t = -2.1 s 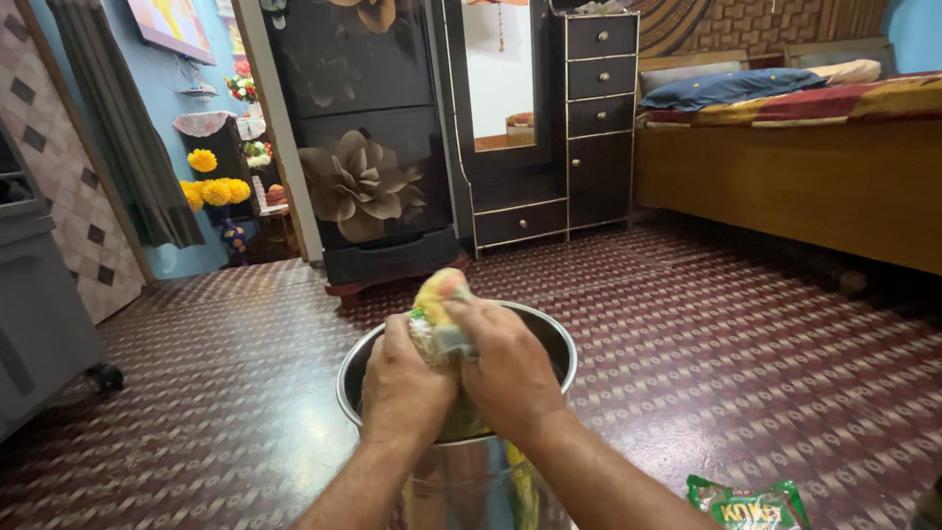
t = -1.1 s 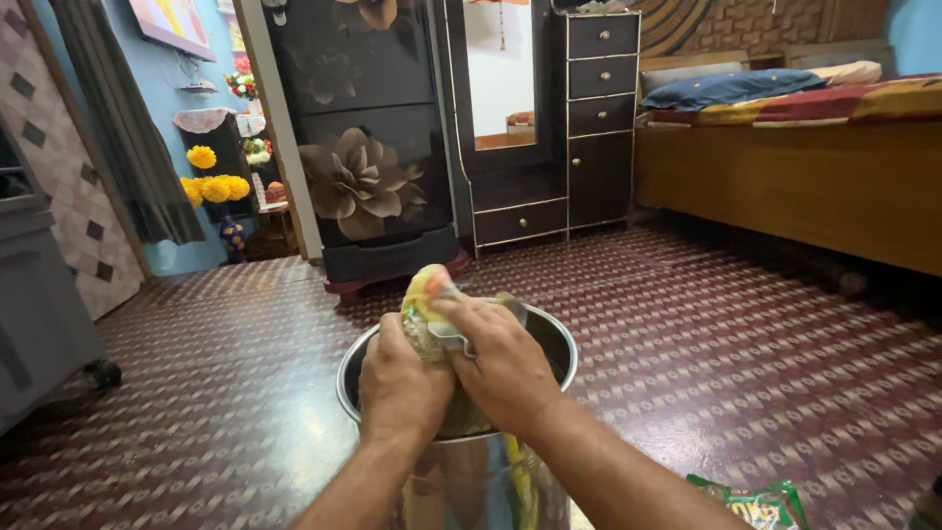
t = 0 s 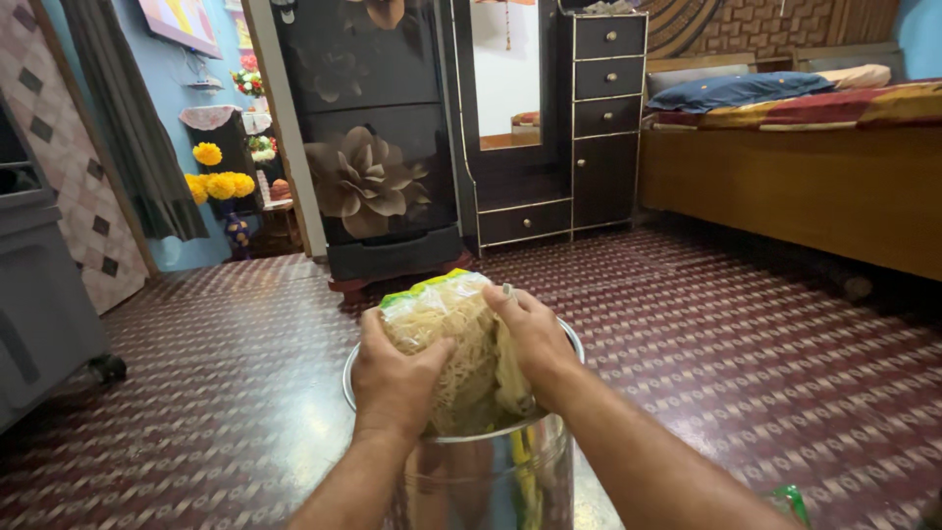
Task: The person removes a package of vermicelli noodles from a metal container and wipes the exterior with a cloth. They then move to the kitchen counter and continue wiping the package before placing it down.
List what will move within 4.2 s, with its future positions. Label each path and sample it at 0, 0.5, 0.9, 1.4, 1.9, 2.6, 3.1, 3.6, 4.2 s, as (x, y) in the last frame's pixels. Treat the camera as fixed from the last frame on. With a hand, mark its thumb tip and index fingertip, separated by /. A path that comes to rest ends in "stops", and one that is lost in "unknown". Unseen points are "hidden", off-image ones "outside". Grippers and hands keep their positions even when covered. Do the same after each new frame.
clear plastic package of vermicelli noodles: (453, 342) (462, 353) (481, 359) (476, 363) (464, 360) (466, 365) (463, 361) (463, 358) (454, 359)
yellow patterned cloth: (508, 361) (514, 341) (486, 305) (492, 294) (472, 306) (457, 304) (466, 310) (490, 324) (466, 313)
left hand: (450, 341)/(399, 316) (469, 350)/(405, 292) (472, 360)/(448, 290) (485, 372)/(427, 319) (472, 353)/(423, 316) (465, 356)/(421, 321) (458, 351)/(413, 323) (470, 360)/(422, 317) (459, 355)/(415, 327)
right hand: (489, 297)/(486, 301) (497, 310)/(501, 309) (482, 319)/(482, 302) (494, 299)/(489, 277) (476, 319)/(465, 302) (467, 326)/(455, 302) (472, 331)/(464, 303) (503, 332)/(503, 320) (487, 332)/(476, 303)

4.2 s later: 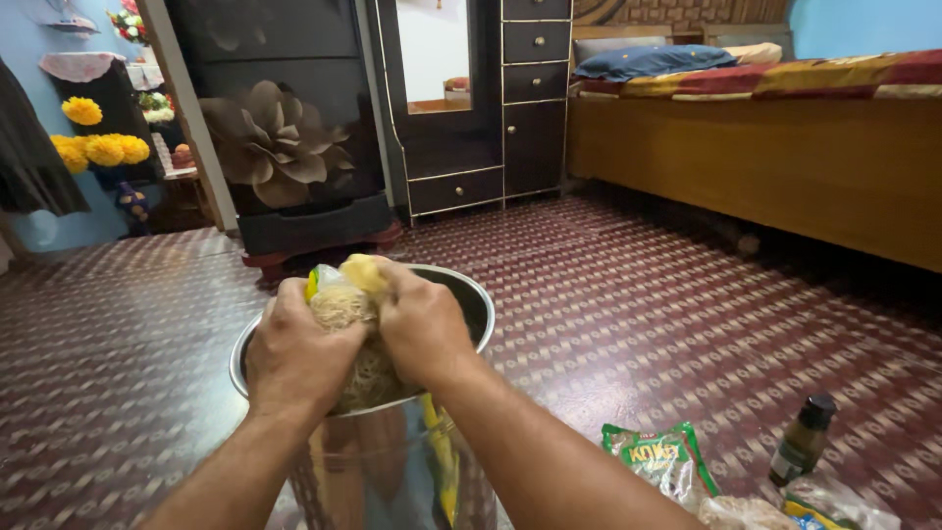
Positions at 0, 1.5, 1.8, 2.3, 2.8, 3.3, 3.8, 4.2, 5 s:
clear plastic package of vermicelli noodles: (356, 327) (53, 224) hidden hidden hidden hidden hidden hidden hidden
yellow patterned cloth: (368, 277) outside hidden hidden hidden hidden hidden hidden hidden
left hand: (360, 322)/(311, 295) (8, 93)/(14, 75) unknown

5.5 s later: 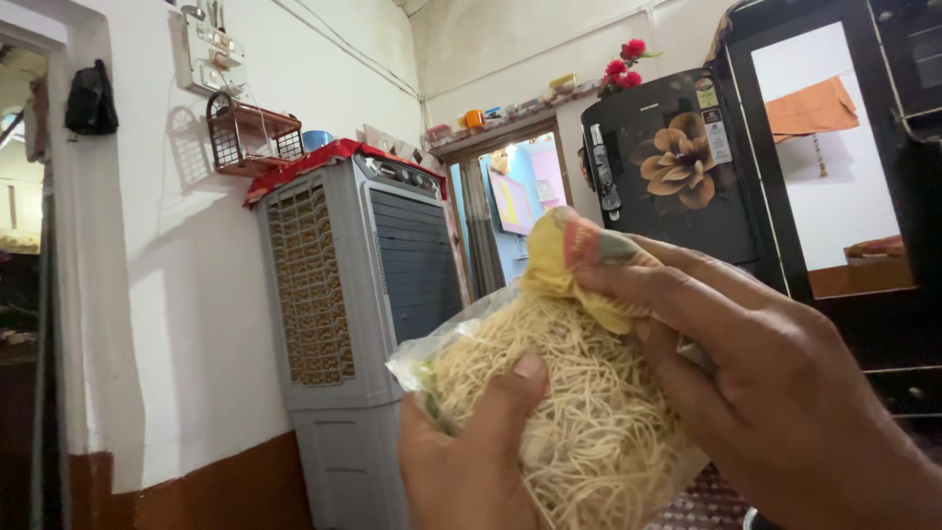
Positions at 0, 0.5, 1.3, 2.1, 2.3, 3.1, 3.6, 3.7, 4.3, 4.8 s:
clear plastic package of vermicelli noodles: (567, 400) (571, 426) (571, 436) (603, 420) (595, 432) (675, 494) outside outside outside outside
yellow patterned cloth: (592, 272) (546, 323) (534, 330) (613, 332) (592, 358) (637, 402) (761, 448) (820, 465) outside outside
left hand: (527, 368)/(471, 321) (549, 378)/(490, 329) (542, 385)/(493, 336) (572, 378)/(517, 335) (574, 385)/(518, 335) (629, 417)/(615, 369) (670, 446)/(666, 403) (702, 463)/(711, 433) outside outside
right hand: (616, 334)/(569, 266) (596, 364)/(552, 315) (595, 370)/(539, 316) (648, 366)/(645, 276) (618, 395)/(592, 297) (701, 431)/(650, 383) outside/(718, 441) outside/(772, 417) outside outside

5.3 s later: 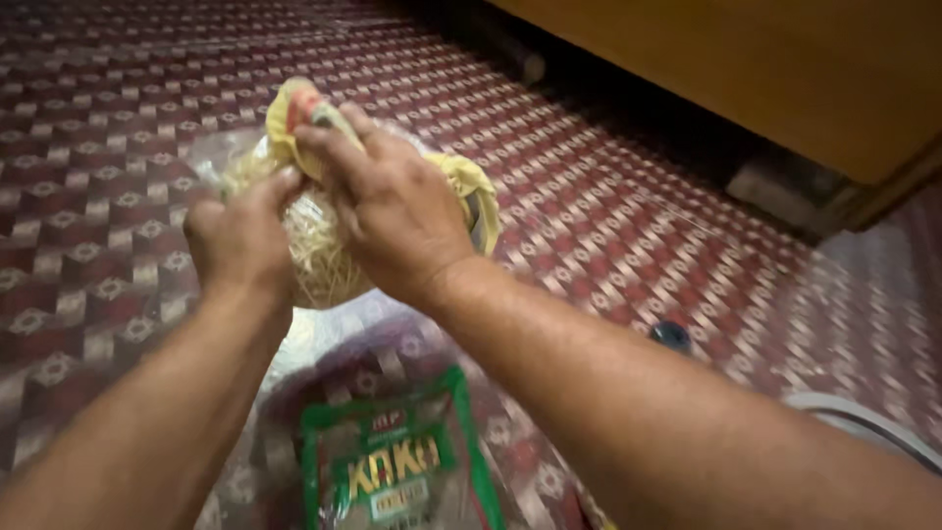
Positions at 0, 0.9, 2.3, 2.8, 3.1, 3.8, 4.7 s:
clear plastic package of vermicelli noodles: (312, 221) (338, 268) (371, 260) hidden hidden hidden hidden
yellow patterned cloth: (316, 130) (379, 206) (404, 212) outside hidden hidden hidden
left hand: (288, 173)/(280, 184) (290, 267)/(269, 272) (381, 225)/(371, 237) outside unknown
right hand: (315, 176)/(296, 133) (363, 233)/(345, 200) (404, 293)/(396, 204) unknown

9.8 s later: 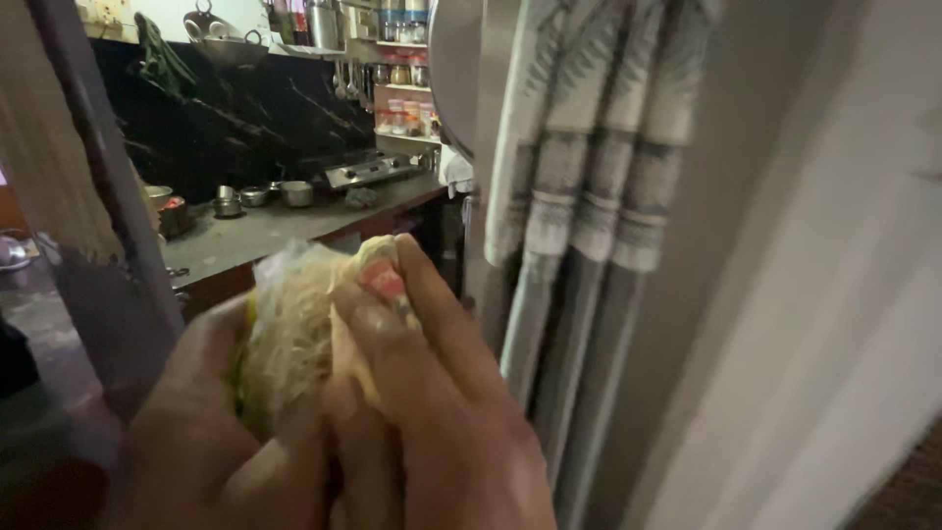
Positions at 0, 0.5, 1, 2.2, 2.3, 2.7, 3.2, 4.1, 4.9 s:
clear plastic package of vermicelli noodles: (299, 346) (289, 280) (183, 204) (289, 130) (301, 134) (298, 133) (300, 119) (338, 114) (352, 118)
yellow patterned cloth: (368, 302) (299, 183) (173, 151) (305, 123) (323, 118) (316, 112) (311, 113) (342, 115) (356, 118)
left hand: (331, 359)/(318, 283) (285, 277)/(275, 252) (222, 220)/(242, 211) (299, 137)/(298, 121) (306, 138)/(303, 122) (302, 137)/(298, 123) (306, 124)/(305, 115) (349, 121)/(349, 113) (360, 123)/(362, 118)
right hand: (354, 351)/(347, 274) (301, 107)/(320, 152) (146, 143)/(180, 139) (306, 135)/(307, 104) (319, 136)/(322, 103) (307, 125)/(311, 101) (309, 120)/(311, 99) (345, 124)/(343, 101) (359, 125)/(355, 108)

